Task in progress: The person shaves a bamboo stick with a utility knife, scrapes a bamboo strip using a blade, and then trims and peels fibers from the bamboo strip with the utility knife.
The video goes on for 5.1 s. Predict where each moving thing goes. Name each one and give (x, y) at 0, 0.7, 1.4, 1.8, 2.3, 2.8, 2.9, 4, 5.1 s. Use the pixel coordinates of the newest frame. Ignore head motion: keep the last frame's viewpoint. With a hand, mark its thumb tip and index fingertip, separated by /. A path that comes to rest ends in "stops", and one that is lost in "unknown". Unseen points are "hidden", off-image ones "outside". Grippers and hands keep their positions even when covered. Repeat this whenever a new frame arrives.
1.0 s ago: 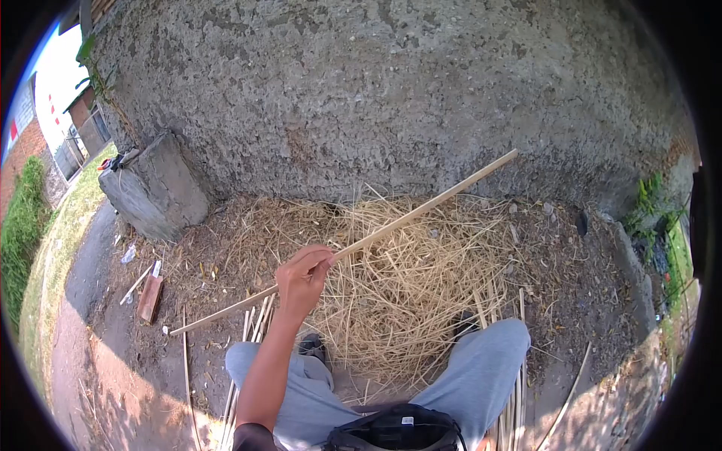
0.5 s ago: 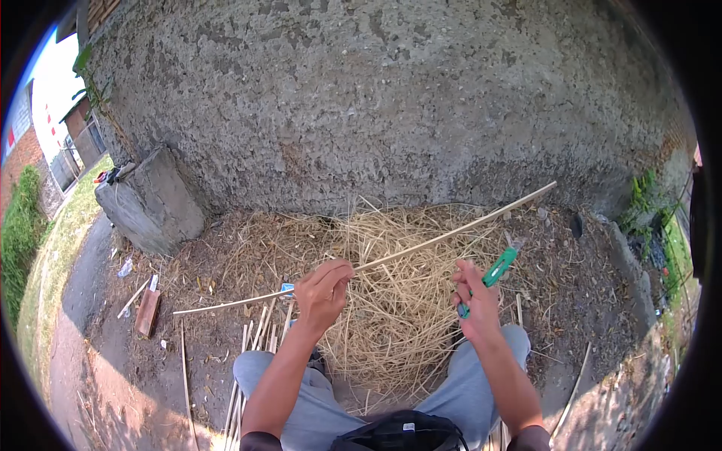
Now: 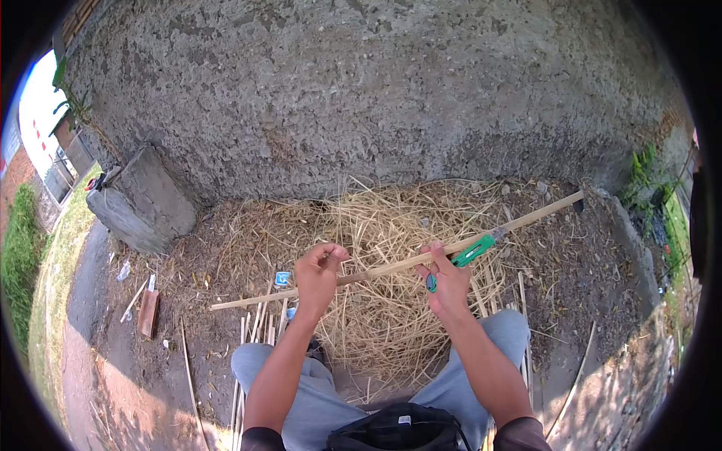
green utility knife: (468, 255) (463, 261) (465, 261) (461, 260) (454, 260) (453, 260) (454, 260) (467, 255) (471, 253)
left hand: (340, 252)/(342, 253) (378, 279)/(381, 274) (345, 257)/(344, 256) (371, 276)/(368, 266) (365, 275)/(368, 272) (360, 275)/(362, 275) (359, 274)/(361, 275) (363, 280)/(366, 277) (314, 245)/(310, 233)
right hand: (437, 245)/(434, 246) (435, 248)/(427, 254) (442, 247)/(430, 252) (439, 247)/(425, 249) (434, 246)/(420, 251) (425, 252)/(415, 255) (426, 252)/(416, 251) (440, 251)/(432, 235) (445, 251)/(437, 233)

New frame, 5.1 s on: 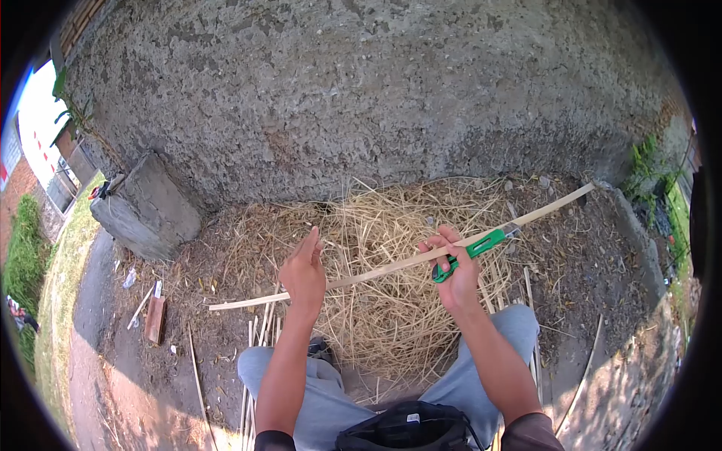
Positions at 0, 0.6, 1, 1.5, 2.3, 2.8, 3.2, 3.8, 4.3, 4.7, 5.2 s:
long bamboo strip: (398, 265) (403, 271) (402, 271) (405, 271) (410, 264) (400, 255) (394, 262) (403, 279) (405, 275) (403, 269) (396, 269)
green utility knife: (476, 248) (454, 257) (452, 259) (449, 261) (467, 251) (490, 241) (485, 245) (472, 253) (472, 252) (474, 252) (490, 246)
left hand: (320, 244)/(315, 233) (384, 275)/(387, 272) (375, 274)/(378, 272) (378, 266)/(383, 274) (343, 260)/(323, 236) (363, 283)/(350, 254) (375, 280)/(365, 257) (377, 280)/(377, 282) (382, 278)/(382, 279) (351, 261)/(354, 265) (374, 284)/(356, 279)
right hand: (450, 246)/(441, 229) (422, 260)/(412, 243) (420, 262)/(409, 245) (418, 267)/(404, 250) (439, 251)/(427, 235) (470, 232)/(463, 215) (467, 237)/(460, 218) (451, 251)/(443, 238) (450, 252)/(440, 240) (452, 249)/(445, 238) (474, 235)/(467, 224)

